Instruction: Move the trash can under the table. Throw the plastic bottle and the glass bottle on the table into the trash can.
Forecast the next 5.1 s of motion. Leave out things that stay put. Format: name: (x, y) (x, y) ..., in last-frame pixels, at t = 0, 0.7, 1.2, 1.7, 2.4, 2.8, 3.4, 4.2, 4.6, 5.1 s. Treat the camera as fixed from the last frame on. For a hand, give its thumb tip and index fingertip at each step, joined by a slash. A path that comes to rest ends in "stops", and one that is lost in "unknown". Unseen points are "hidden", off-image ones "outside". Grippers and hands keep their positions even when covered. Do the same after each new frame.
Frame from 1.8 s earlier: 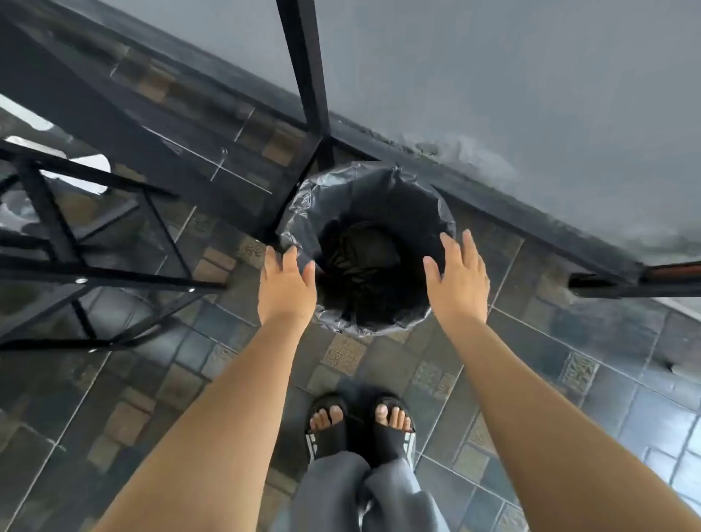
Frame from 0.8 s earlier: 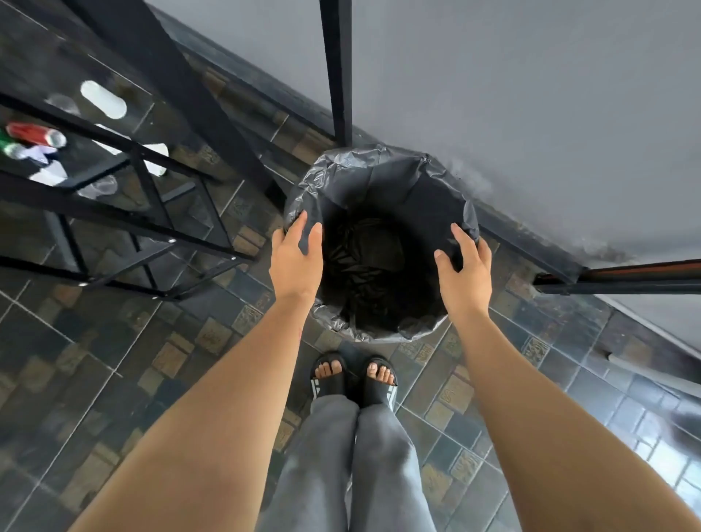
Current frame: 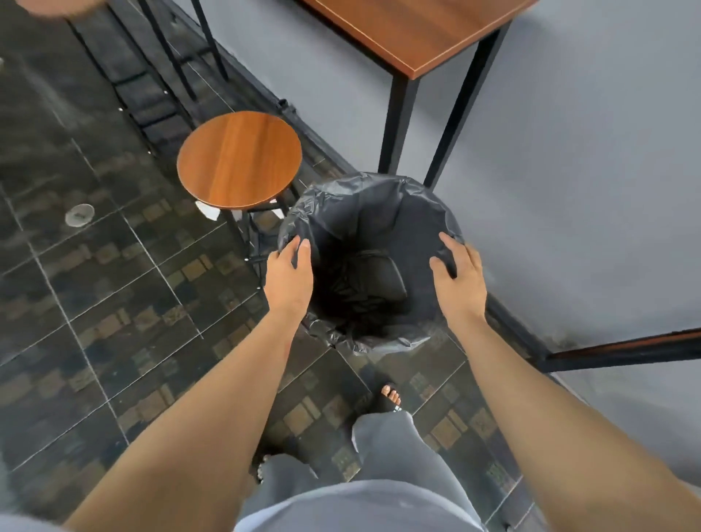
trash can with black liner: (371, 263) (58, 264) outside (29, 42) outside outside (177, 5) outside outside outside
crushed clear bottle with green cap: hidden outside outside outside outside outside outside outside outside (253, 66)
left hand: (303, 241)/(296, 236) outside outside outside outside outside outside outside outside outside
right hand: (436, 256)/(441, 231) (161, 243)/(148, 203) (82, 122)/(56, 74) (99, 49)/(98, 9) (152, 1)/outside (166, 9)/outside outside outside outside outside

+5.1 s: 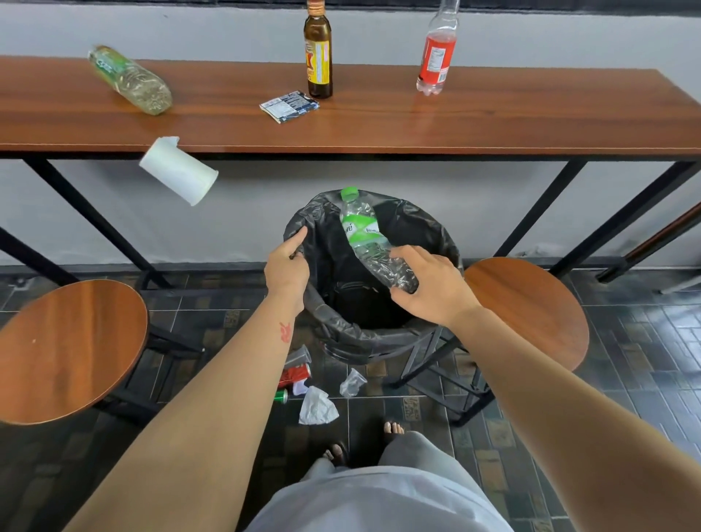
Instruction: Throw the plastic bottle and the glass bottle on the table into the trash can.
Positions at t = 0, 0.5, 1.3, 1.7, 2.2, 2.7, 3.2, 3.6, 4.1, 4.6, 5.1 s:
trash can with black liner: (370, 276) (384, 256) (396, 221) (394, 220) (358, 235) (315, 263) (305, 268) (315, 249) (310, 233) (310, 249) (315, 257)
crushed clear bottle with green cap: (373, 241) (323, 308) stops
clear bottle with red label: (438, 48) (438, 48) (441, 37) (432, 39) (368, 83) (304, 267) (301, 279) stops
small blue and white packet: (289, 106) (289, 106) (289, 106) (289, 106) (289, 106) (289, 106) (289, 106) (289, 106) (272, 135) (281, 185) (305, 273)
left hand: (297, 256)/(303, 228) (314, 236)/(323, 209) (325, 199)/(330, 178) (321, 200)/(328, 179) (278, 231)/(285, 205) (226, 264)/(227, 232) (221, 263)/(231, 228) (232, 248)/(238, 216) (229, 235)/(234, 204) (230, 249)/(237, 212) (228, 254)/(232, 223)
right hand: (394, 287)/(390, 252) (400, 262)/(399, 230) (419, 76)/(457, 53) (413, 69)/(435, 55) (353, 113)/(374, 97) (318, 291)/(320, 256) (295, 229)/(295, 199) (277, 154)/(288, 107) (268, 152)/(270, 118) (290, 176)/(273, 164) (303, 266)/(285, 249)

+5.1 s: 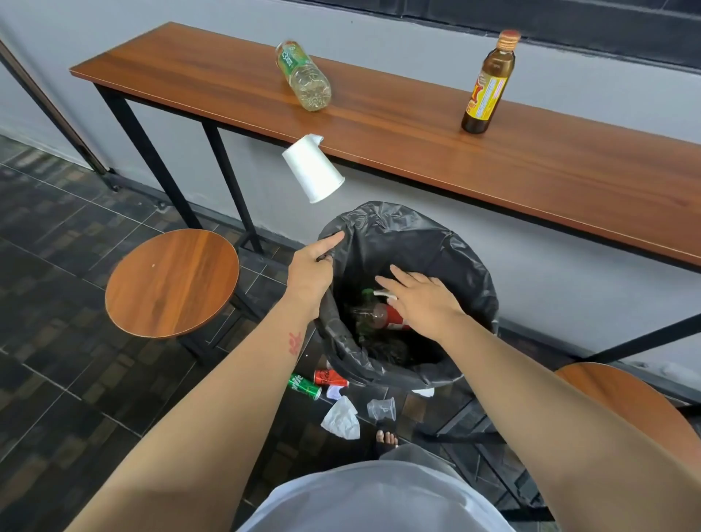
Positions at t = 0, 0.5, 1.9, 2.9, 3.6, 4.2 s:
trash can with black liner: (405, 294) (401, 284) (416, 257) (370, 287) (330, 285) (316, 253)
small blue and white packet: (384, 295) (348, 300) stops
brown glass bottle with yellow label: (489, 87) (489, 87) (446, 120) (347, 317) stops
white paper cup with handle: (313, 169) (313, 169) (313, 169) (313, 169) (313, 169) (306, 151)
left hand: (325, 260)/(340, 232) (325, 251)/(343, 223) (342, 231)/(357, 204) (289, 265)/(298, 237) (257, 262)/(265, 236) (246, 224)/(261, 200)
right hand: (388, 297)/(377, 271) (421, 208)/(437, 178) (440, 128)/(464, 103) (349, 271)/(357, 249) (280, 190)/(303, 124) (296, 166)/(313, 130)

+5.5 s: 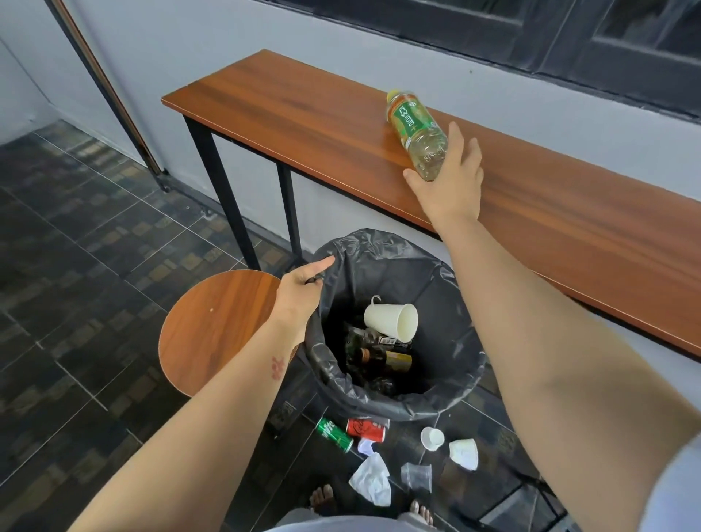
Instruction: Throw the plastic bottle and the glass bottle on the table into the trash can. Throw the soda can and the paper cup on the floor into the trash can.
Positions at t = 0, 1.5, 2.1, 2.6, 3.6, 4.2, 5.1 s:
trash can with black liner: (394, 325) (436, 410) (485, 500) (404, 527) (323, 519) (277, 499) (250, 502)
green tea plastic bottle: (417, 134) (482, 396) (276, 504) stops
left hand: (317, 282)/(331, 256) (356, 377)/(372, 344) (398, 476)/(412, 433) (316, 523)/(326, 484) outside/(266, 515) (237, 525)/(226, 510) (271, 500)/(253, 489)
right hand: (409, 172)/(456, 127) (525, 406)/(532, 378) (549, 500)/(551, 448) (489, 513)/(477, 463) (371, 486)/(354, 462) (318, 472)/(302, 456) (297, 474)/(295, 452)

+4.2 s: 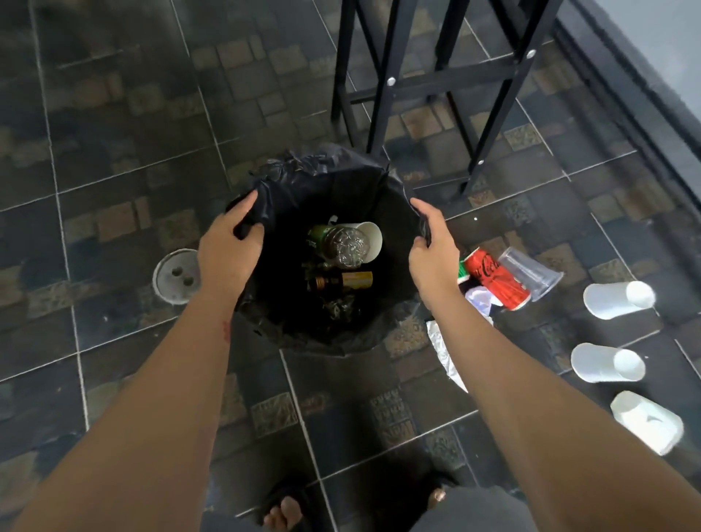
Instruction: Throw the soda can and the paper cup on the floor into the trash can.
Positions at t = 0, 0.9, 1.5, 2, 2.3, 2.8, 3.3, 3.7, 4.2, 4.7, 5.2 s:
trash can with black liner: (329, 250) (291, 227) stops
green Sprite can: (462, 271) (462, 271) (462, 271) (446, 247) (442, 245) (446, 259) (460, 183) (279, 192) (278, 225) (277, 249) (277, 249)
red Coca-Cola can: (496, 279) (496, 279) (496, 279) (487, 268) (486, 266) (513, 271) (517, 202) (354, 179) (335, 212) (357, 236) (357, 236)
crumpled white tissue: (444, 353) (444, 353) (444, 353) (444, 353) (444, 353) (444, 353) (444, 353) (444, 353) (444, 353) (444, 353) (464, 343)
clear plastic cup: (530, 273) (530, 273) (530, 273) (530, 273) (530, 273) (530, 273) (530, 273) (530, 273) (530, 273) (515, 280) (500, 286)
left hand: (258, 222)/(253, 190) (327, 223)/(307, 192) (457, 280)/(444, 253) (468, 256)/(425, 234) (458, 258)/(420, 239) (460, 270)/(442, 265) (464, 214)/(438, 189) (297, 222)/(256, 192) (295, 240)/(268, 217) (470, 261)/(458, 226) (485, 363)/(461, 317)
right hand: (423, 246)/(412, 199) (389, 219)/(402, 191) (497, 295)/(516, 270) (487, 285)/(509, 270) (496, 289)/(506, 281) (515, 294)/(532, 287) (508, 232)/(537, 215) (362, 206)/(386, 175) (340, 230)/(350, 192) (493, 265)/(505, 242) (502, 312)/(527, 289)

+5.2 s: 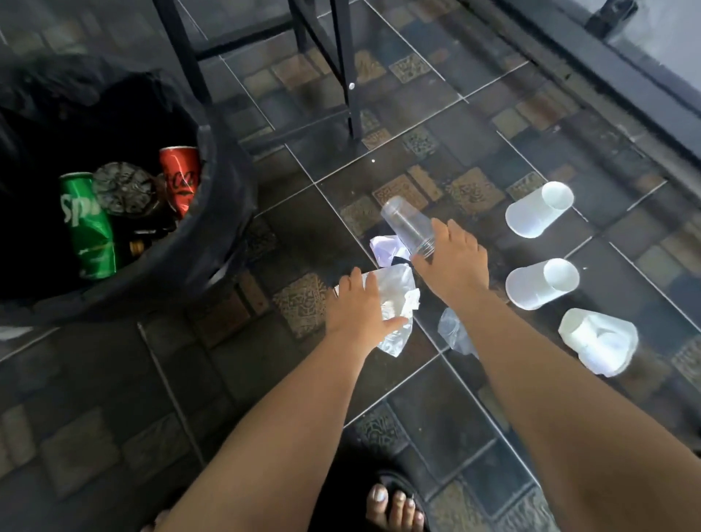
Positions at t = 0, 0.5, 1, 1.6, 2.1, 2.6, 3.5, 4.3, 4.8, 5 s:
crumpled white tissue: (392, 305) (400, 304) (379, 251) (139, 86) (128, 193) (115, 231) stops
clear plastic cup: (409, 225) (414, 222) (414, 182) (217, 14) (145, 132) (137, 125) stops
small crumpled lilac paper: (388, 249) (388, 249) (388, 249) (388, 249) hidden hidden (375, 241) (354, 250) (312, 135) (181, 73)
crushed clear plastic cup: (455, 331) (455, 331) (455, 331) hidden hidden hidden (455, 321) (447, 283) (391, 152) (280, 50)
left hand: (407, 317)/(372, 270) (371, 315)/(382, 289) (354, 271)/(363, 237) (69, 99)/(37, 69) (73, 207)/outside (162, 162)/(104, 125) (395, 280)/(399, 236) (367, 267)/(366, 250) (317, 165)/(326, 135) (189, 108)/(181, 59)
right hand: (414, 252)/(436, 220) (415, 243)/(440, 219) (412, 211)/(443, 182) (196, 74)/(243, 15) (134, 173)/(145, 91) (226, 158)/(239, 106) (455, 336)/(463, 293) (438, 295)/(467, 266) (369, 175)/(415, 135) (253, 74)/(316, 21)

